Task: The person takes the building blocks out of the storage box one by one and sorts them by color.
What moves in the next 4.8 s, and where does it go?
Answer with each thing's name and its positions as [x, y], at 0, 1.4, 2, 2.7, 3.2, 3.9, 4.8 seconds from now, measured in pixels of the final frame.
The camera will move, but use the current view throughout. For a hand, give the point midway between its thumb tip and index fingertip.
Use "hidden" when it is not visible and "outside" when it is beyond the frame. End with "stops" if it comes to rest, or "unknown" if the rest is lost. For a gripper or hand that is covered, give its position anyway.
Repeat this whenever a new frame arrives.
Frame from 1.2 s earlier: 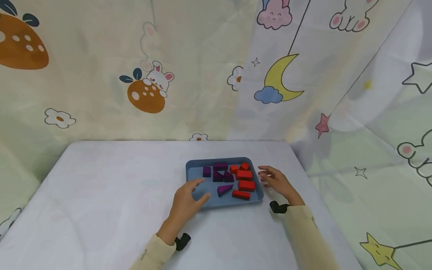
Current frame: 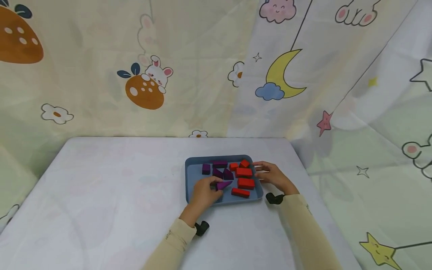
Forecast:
slim purple wedge block: [223, 185] [172, 169] stops
purple cube block: [206, 169] [206, 169] [206, 169] [206, 169] [206, 169] [203, 167] [203, 158]
left hand: [224, 188] [171, 171] [172, 167] [202, 161] [214, 158] [208, 165] [207, 158]

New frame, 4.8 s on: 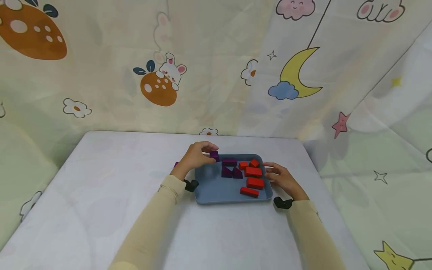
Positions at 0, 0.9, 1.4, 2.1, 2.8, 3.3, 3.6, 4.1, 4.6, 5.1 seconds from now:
purple cube block: [214, 156] [172, 156] [164, 166] stops
purple trapezoid block: [226, 173] [226, 173] [226, 173] [226, 173] [226, 173] [226, 173] [227, 172] [229, 167] [218, 160] [189, 160]
left hand: [218, 156] [175, 156] [166, 167] [181, 156] [211, 152] [227, 161] [227, 171] [229, 166] [218, 159] [188, 158]

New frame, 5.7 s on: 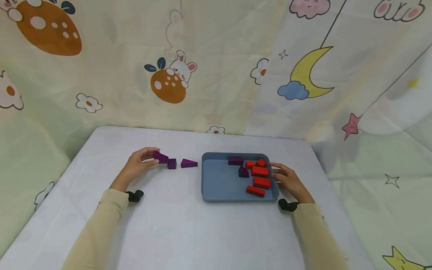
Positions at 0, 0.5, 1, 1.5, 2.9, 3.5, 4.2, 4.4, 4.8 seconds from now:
purple trapezoid block: [243, 172] [243, 172] [243, 172] [243, 172] [243, 172] [244, 170] [228, 161] [220, 160] [193, 155]
left hand: [160, 156] [157, 161] [168, 151] [197, 151] [243, 164] [247, 168] [228, 159] [219, 158] [191, 152]

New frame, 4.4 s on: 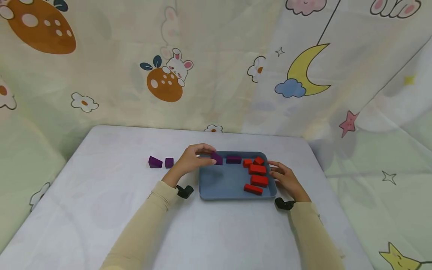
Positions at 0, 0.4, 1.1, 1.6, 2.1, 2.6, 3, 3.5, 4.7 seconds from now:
purple trapezoid block: [217, 159] [190, 154] [141, 152] [138, 163] stops
left hand: [216, 157] [189, 151] [139, 149] [136, 159] [138, 146] [165, 139] [188, 138] [216, 139] [234, 157]

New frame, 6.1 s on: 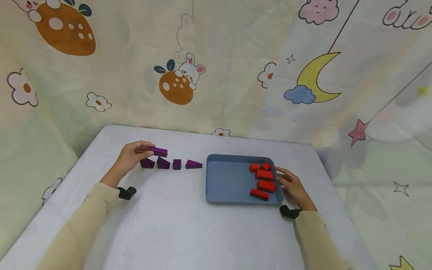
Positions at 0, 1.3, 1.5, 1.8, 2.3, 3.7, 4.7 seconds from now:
long purple rectangular block: [159, 151] [132, 162] stops
long thin red block: [260, 195] [260, 195] [260, 195] [260, 195] [260, 195] [261, 194] [231, 177]
left hand: [154, 149] [126, 155] [136, 148] [164, 154] [212, 168] [259, 192] [229, 175]

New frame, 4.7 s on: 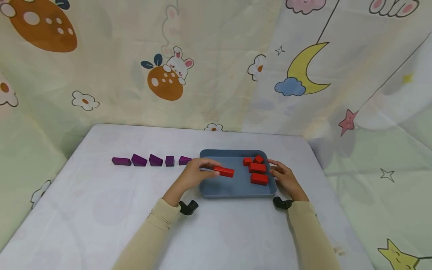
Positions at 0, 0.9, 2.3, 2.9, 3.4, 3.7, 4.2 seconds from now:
long thin red block: [223, 172] [185, 175] stops
thick red rectangular block: [259, 179] [259, 179] [259, 179] [259, 179] [260, 178] [258, 176] [245, 172]
left hand: [221, 170] [183, 175] [242, 172] [256, 175] [257, 178] [258, 176] [242, 171]

